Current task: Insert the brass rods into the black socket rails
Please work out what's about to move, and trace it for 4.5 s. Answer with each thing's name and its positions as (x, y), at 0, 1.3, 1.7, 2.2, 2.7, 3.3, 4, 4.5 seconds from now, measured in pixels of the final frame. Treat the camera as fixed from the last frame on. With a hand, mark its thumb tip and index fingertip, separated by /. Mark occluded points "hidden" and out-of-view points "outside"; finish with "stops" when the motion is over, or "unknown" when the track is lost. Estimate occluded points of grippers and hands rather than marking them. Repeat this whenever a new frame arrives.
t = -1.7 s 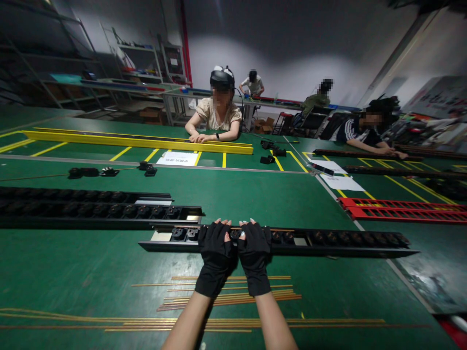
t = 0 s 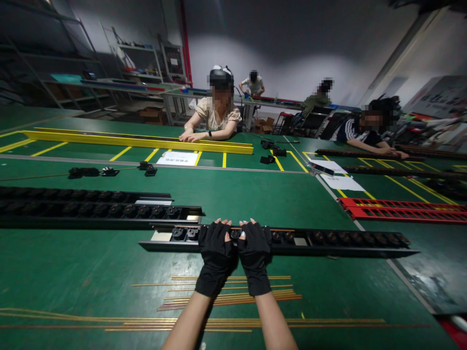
right hand: (245, 234)/(241, 225) (245, 233)/(240, 225) (250, 233)/(247, 221) (262, 233)/(259, 222) (270, 232)/(270, 220) (278, 231)/(280, 221) (263, 231)/(259, 221) (250, 232)/(246, 221)

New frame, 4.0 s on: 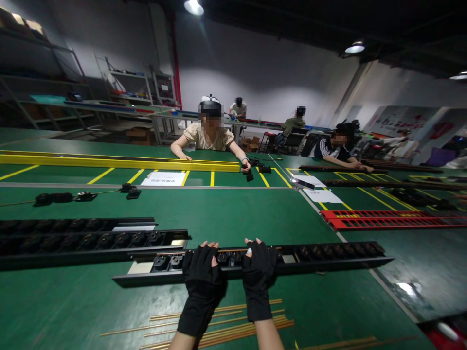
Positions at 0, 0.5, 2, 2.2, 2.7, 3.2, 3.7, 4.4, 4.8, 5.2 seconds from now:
right hand: (253, 251)/(249, 241) (240, 253)/(236, 242) unknown

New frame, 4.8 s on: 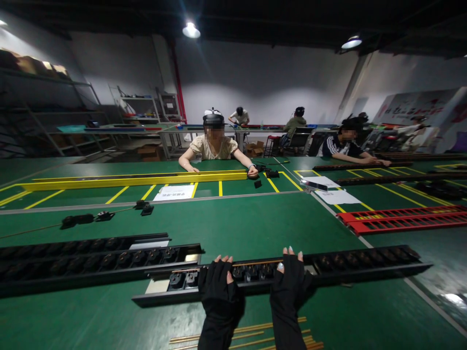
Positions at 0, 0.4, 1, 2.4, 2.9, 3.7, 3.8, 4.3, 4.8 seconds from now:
left hand: (224, 273)/(232, 259) (224, 273)/(232, 259) (224, 273)/(231, 259) (208, 274)/(214, 257) (188, 273)/(193, 257) (195, 273)/(198, 255) (199, 273)/(202, 255) (224, 273)/(228, 256) (232, 276)/(236, 258)
right hand: (279, 266)/(282, 250) (265, 268)/(262, 252) (248, 272)/(245, 254) (241, 276)/(235, 257) stops

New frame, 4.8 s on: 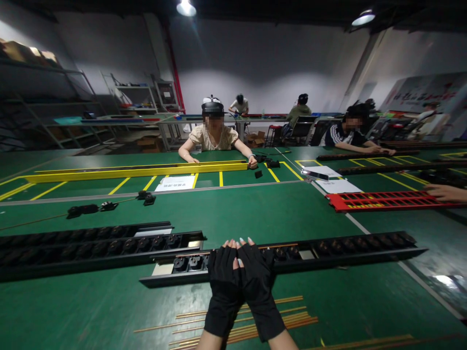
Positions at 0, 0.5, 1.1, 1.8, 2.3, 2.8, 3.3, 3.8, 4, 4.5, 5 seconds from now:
right hand: (239, 259)/(235, 245) (256, 256)/(252, 239) (266, 252)/(264, 238) (277, 249)/(276, 236) (281, 249)/(281, 235) (272, 251)/(269, 237) (265, 253)/(262, 238) (258, 255)/(253, 241) (255, 255)/(249, 242) (250, 257)/(243, 242) (250, 256)/(243, 243)

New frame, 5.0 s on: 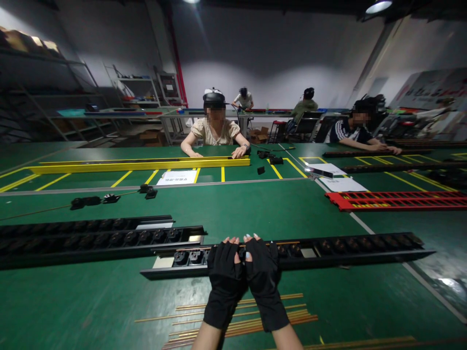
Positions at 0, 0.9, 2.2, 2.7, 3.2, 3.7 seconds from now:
left hand: (233, 254)/(238, 241) (234, 254)/(238, 241) (233, 254)/(238, 241) (233, 255)/(238, 241) (230, 255)/(235, 239) outside/(162, 346)
right hand: (251, 253)/(244, 239) (251, 253)/(244, 240) (251, 253)/(244, 239) (251, 253)/(244, 240) (263, 256)/(255, 240) (342, 345)/(329, 313)

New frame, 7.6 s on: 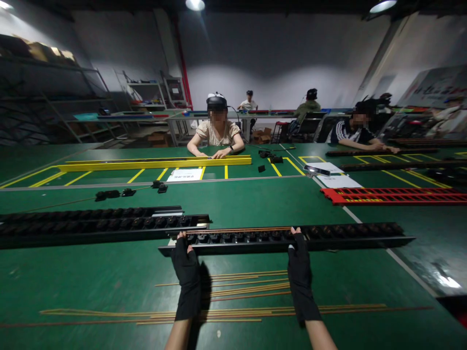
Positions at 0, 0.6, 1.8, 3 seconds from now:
left hand: (190, 246)/(182, 234) (230, 237)/(229, 224) (235, 236)/(239, 225) (233, 236)/(240, 226)
right hand: (290, 246)/(294, 230) (251, 242)/(248, 225) (251, 238)/(248, 224) (274, 232)/(272, 221)

